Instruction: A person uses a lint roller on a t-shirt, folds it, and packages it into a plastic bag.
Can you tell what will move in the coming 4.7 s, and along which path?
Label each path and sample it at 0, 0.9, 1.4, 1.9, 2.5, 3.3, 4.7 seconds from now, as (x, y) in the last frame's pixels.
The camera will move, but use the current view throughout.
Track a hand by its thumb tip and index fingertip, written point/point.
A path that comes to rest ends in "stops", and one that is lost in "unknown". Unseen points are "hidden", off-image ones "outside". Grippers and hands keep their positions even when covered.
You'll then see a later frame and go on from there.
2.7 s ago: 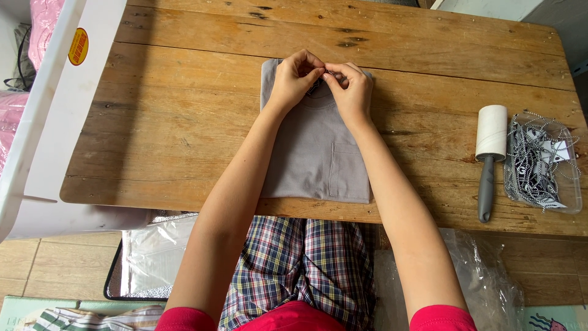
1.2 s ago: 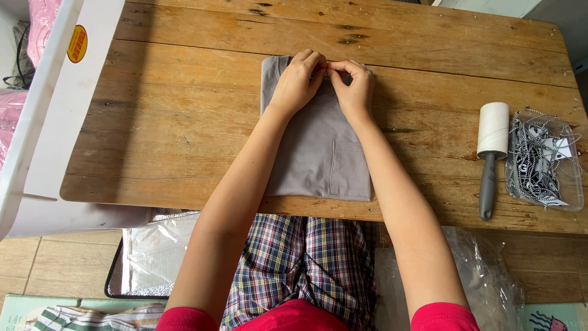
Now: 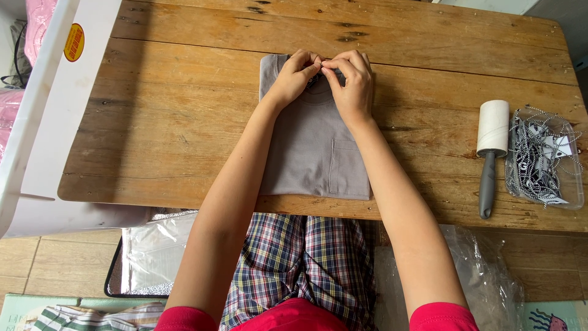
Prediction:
black hang tag with string: (313, 80) (314, 81) (314, 81) (314, 78) (311, 72) hidden (308, 96)
left hand: (317, 66)/(319, 66) (318, 66)/(320, 65) (319, 66)/(320, 65) (318, 66)/(318, 65) (321, 75)/(314, 60) (299, 77)/(317, 62) (321, 174)/(297, 128)
right hand: (323, 68)/(326, 65) (325, 67)/(326, 63) (326, 68)/(328, 67) (330, 69)/(333, 69) (338, 67)/(338, 63) (340, 73)/(333, 62) (439, 296)/(457, 298)

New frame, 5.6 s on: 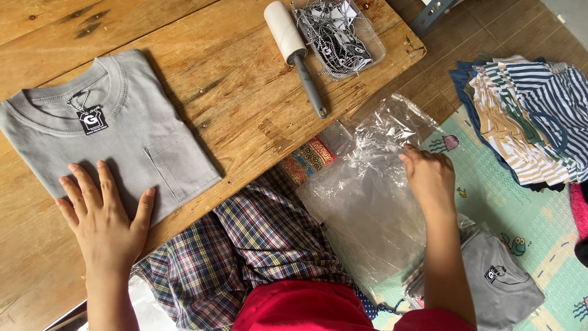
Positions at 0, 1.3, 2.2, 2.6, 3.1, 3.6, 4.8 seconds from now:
clear plastic bag: (372, 179) (376, 197) (193, 190) (52, 258) (11, 279) (27, 281) (38, 246)
left hand: (153, 190)/(97, 163) (332, 216)/(334, 203) (39, 222)/(37, 204) outside outside outside outside
right hand: (405, 157)/(409, 149) (433, 190)/(423, 173) (242, 167)/(206, 218) (164, 105)/(119, 72) (91, 110)/(66, 95) (80, 120)/(63, 112) (128, 120)/(122, 115)

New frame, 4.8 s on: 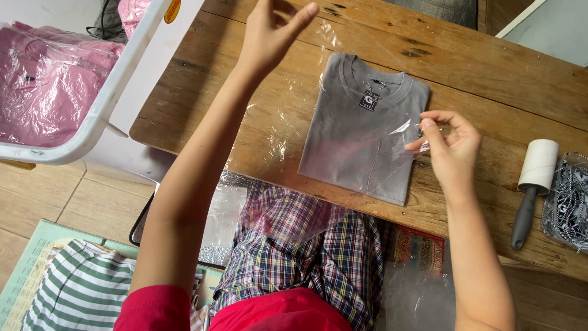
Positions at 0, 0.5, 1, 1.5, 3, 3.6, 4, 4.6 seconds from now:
clear plastic bag: (308, 138) (295, 153) (294, 153) (297, 151) outside (301, 82) (280, 89) (267, 89)
left hand: (317, 16)/outside (355, 196)/(345, 151) unknown
right hand: (423, 124)/(423, 119) (410, 127)/(397, 121) (381, 123)/(381, 117) (397, 111)/(390, 114) (395, 102)/(427, 90) (385, 119)/(420, 105) (389, 131)/(430, 113) (395, 145)/(400, 128)

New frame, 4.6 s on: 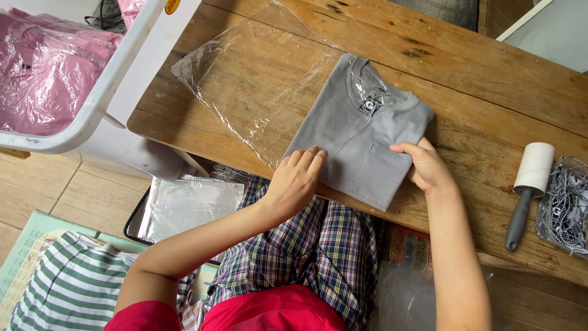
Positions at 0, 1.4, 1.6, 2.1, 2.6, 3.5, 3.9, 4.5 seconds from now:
gray pocket t-shirt: (360, 133) (378, 126) (379, 125) (420, 152) (365, 163) (378, 148) (382, 124) (376, 147)
clear plastic bag: (271, 87) (263, 70) (261, 65) (264, 66) (289, 74) (294, 83) (298, 84) (294, 90)
left hand: (309, 173)/(324, 149) (280, 137)/(285, 103) (279, 137)/(286, 100) (287, 133)/(288, 90) (301, 146)/(316, 104) (307, 162)/(338, 132) (318, 162)/(349, 132) (319, 170)/(329, 159)
right hand: (395, 148)/(400, 132) (388, 124)/(402, 116) (387, 131)/(401, 120) (430, 160)/(442, 140) (388, 168)/(392, 144) (380, 157)/(390, 146) (394, 137)/(406, 130) (327, 198)/(323, 166)

